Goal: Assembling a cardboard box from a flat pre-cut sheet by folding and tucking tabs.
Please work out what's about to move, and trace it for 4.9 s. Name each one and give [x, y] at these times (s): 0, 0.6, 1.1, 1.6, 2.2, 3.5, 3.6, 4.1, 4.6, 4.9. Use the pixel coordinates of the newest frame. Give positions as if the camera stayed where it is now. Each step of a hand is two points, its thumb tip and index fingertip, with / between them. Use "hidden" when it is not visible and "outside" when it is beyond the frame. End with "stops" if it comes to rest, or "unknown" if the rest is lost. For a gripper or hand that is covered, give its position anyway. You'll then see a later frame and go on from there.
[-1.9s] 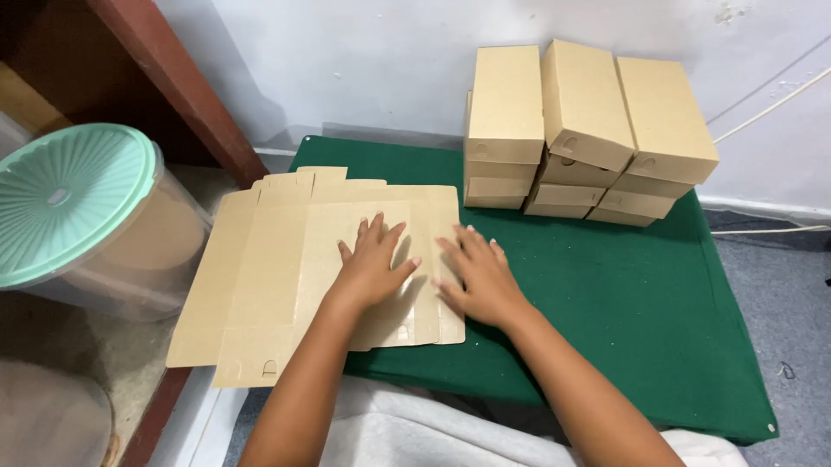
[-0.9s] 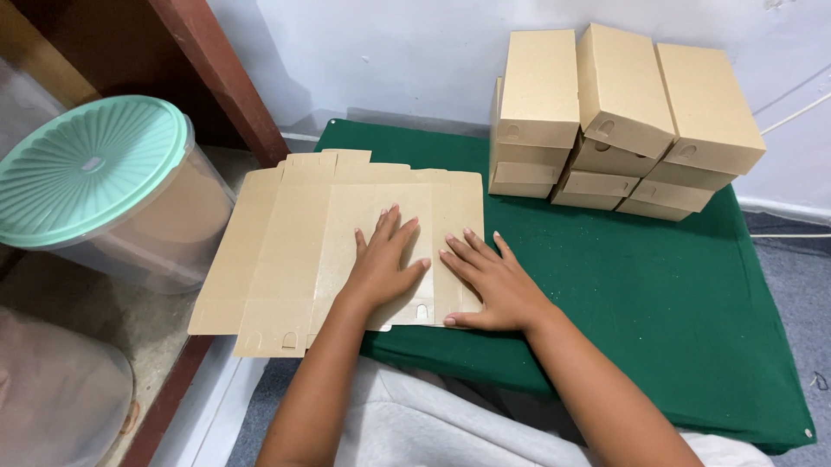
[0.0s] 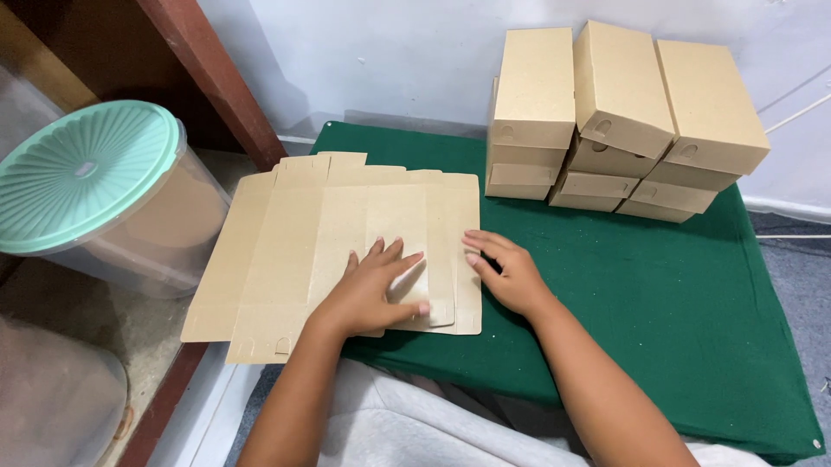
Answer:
flat pre-cut cardboard sheet: [327, 253] [339, 260] [365, 247] [369, 247] [377, 211] [359, 214] [360, 213] [357, 210] stops
left hand: [429, 312]/[422, 256] [446, 286]/[449, 274] [449, 275]/[439, 241] [400, 255]/[362, 225] [386, 220]/[334, 201] [372, 243]/[375, 220] [377, 246]/[380, 221] [418, 251]/[421, 224] [405, 226]/[415, 212] [411, 236]/[418, 218]
right hand: [471, 256]/[462, 242] [470, 263]/[464, 224] [489, 251]/[489, 208] [473, 244]/[482, 210] [477, 228]/[487, 184] [437, 273]/[435, 220] [439, 268]/[436, 226] [448, 240]/[443, 224] [473, 239]/[463, 203] [468, 233]/[463, 210]

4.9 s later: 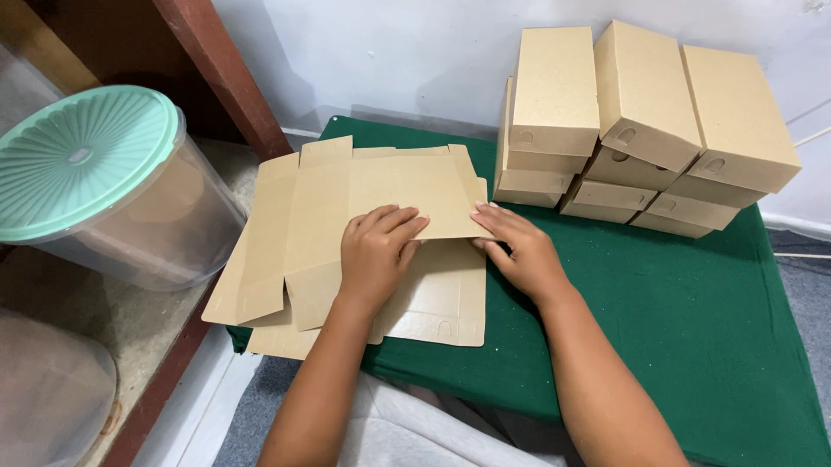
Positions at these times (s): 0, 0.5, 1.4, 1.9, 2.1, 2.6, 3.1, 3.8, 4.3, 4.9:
flat pre-cut cardboard sheet: [361, 208] [371, 212] [389, 194] [428, 177] [430, 177] [428, 189] [432, 173] [430, 170] [445, 166] [512, 179]
left hand: [416, 241]/[424, 223] [395, 276]/[377, 230] [343, 242]/[353, 210] [436, 244]/[428, 187] [426, 251]/[433, 199] [397, 218]/[387, 184] [379, 210]/[396, 203] [404, 225]/[394, 190] [399, 227]/[396, 196] [377, 222]/[396, 193]
right hand: [475, 241]/[471, 216] [494, 223]/[485, 206] [467, 243]/[467, 202] [486, 244]/[471, 205] [533, 212]/[477, 201] [487, 238]/[482, 200] [490, 241]/[488, 195] [499, 232]/[507, 182] [487, 235]/[507, 176] [674, 218]/[595, 194]

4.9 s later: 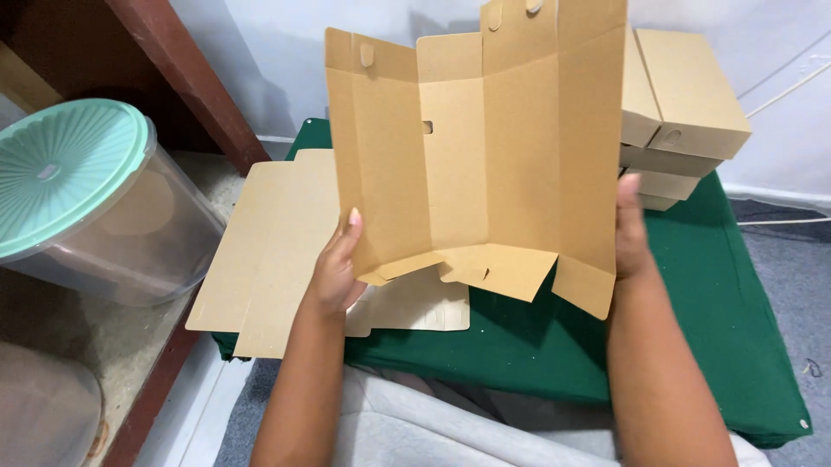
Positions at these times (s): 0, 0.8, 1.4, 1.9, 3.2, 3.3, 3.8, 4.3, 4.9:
flat pre-cut cardboard sheet: [480, 162] [489, 233] [505, 236] [495, 230] [471, 275] [472, 277] [456, 275] stops
left hand: [354, 215]/[372, 185] [357, 257]/[354, 223] [439, 279]/[410, 211] [499, 285]/[487, 237] [535, 310]/[537, 267] [537, 311]/[535, 271] [533, 314]/[528, 263] stops
right hand: [633, 187]/[559, 171] [595, 253]/[586, 227] [591, 238]/[600, 233] [588, 237]/[598, 230] [578, 241]/[570, 231] [579, 239]/[570, 226] [556, 257]/[551, 225] [529, 257]/[523, 223] [587, 252]/[576, 212]

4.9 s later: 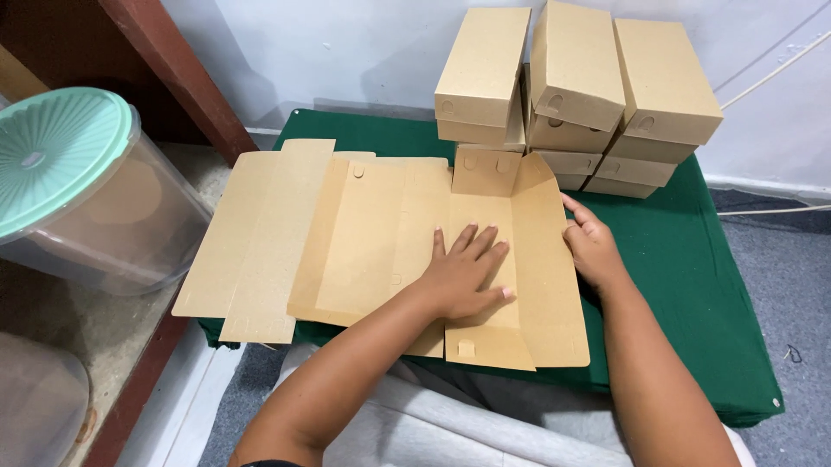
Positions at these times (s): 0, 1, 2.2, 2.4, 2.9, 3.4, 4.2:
flat pre-cut cardboard sheet: [435, 253] [418, 260] stops
folded brown cardboard box: [482, 71] [470, 69] [366, 153] stops
folded brown cardboard box: [500, 145] hidden [487, 99] [490, 102] [462, 102] [453, 100] [433, 88]
left hand: [510, 292]/[505, 246] [447, 88]/[430, 98] [480, 127]/[445, 129] [475, 135]/[449, 132] [477, 154]/[461, 144] [454, 143]/[453, 132] [442, 138]/[452, 104]
right hand: [567, 235]/[558, 196] [497, 155]/[490, 121] [494, 176]/[505, 151] [492, 181]/[505, 162] [489, 163]/[492, 141] [481, 159]/[489, 140] [497, 142]/[491, 101]

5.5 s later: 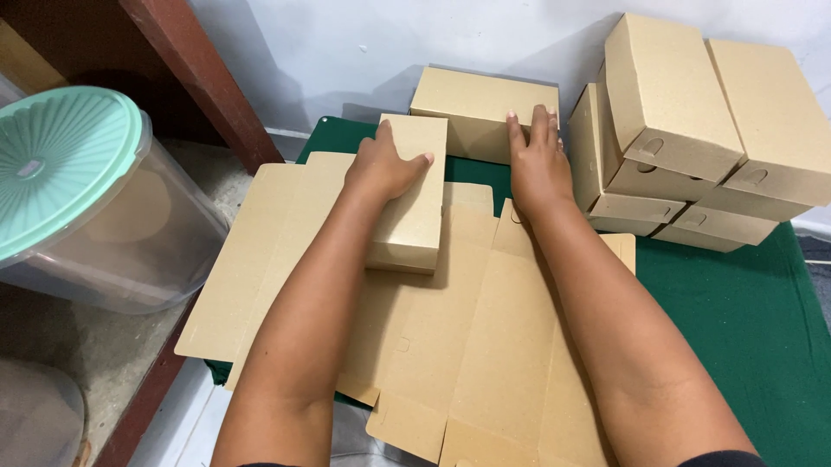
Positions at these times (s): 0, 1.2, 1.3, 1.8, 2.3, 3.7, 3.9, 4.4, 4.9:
folded brown cardboard box: [408, 192] [423, 189] [424, 190] [424, 190] [430, 177] [432, 167] [434, 169] [449, 189] [471, 76]
left hand: [430, 156]/[380, 126] [417, 183]/[374, 144] [420, 197]/[377, 158] [423, 210]/[382, 186] [426, 193]/[396, 181] [429, 191]/[389, 163] [432, 188]/[391, 165] [389, 169]/[362, 179] [393, 66]/[373, 92]
right hand: [532, 165]/[514, 118] [524, 161]/[521, 131] [524, 157]/[522, 129] [524, 170]/[532, 133] [498, 168]/[528, 130] [438, 240]/[440, 194] [442, 237]/[440, 189] [500, 255]/[469, 206] [533, 169]/[562, 103]

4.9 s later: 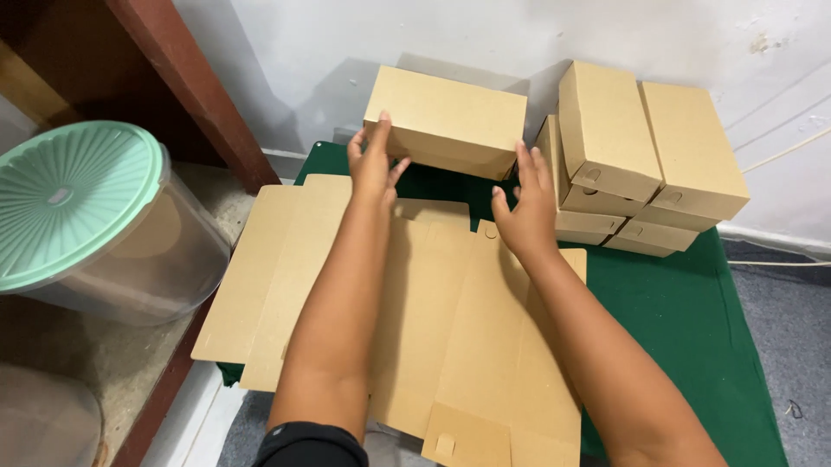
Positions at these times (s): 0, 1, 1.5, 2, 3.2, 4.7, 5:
folded brown cardboard box: [448, 119] [467, 90] stops
stack of two cardboard boxes: [686, 167] [686, 167] [686, 167] [686, 167] [704, 178] [809, 130] [709, 107]
left hand: [385, 113]/[367, 129] [428, 123]/[437, 127] [535, 174]/[525, 169] [573, 211]/[540, 192] [594, 245]/[570, 221] [731, 239]/[698, 198] [622, 215]/[672, 198]
right hand: [500, 192]/[520, 141] [504, 160]/[510, 133] [586, 146]/[571, 119] [759, 195]/[784, 188] [750, 199]/[740, 226] outside [670, 189]/[793, 134]

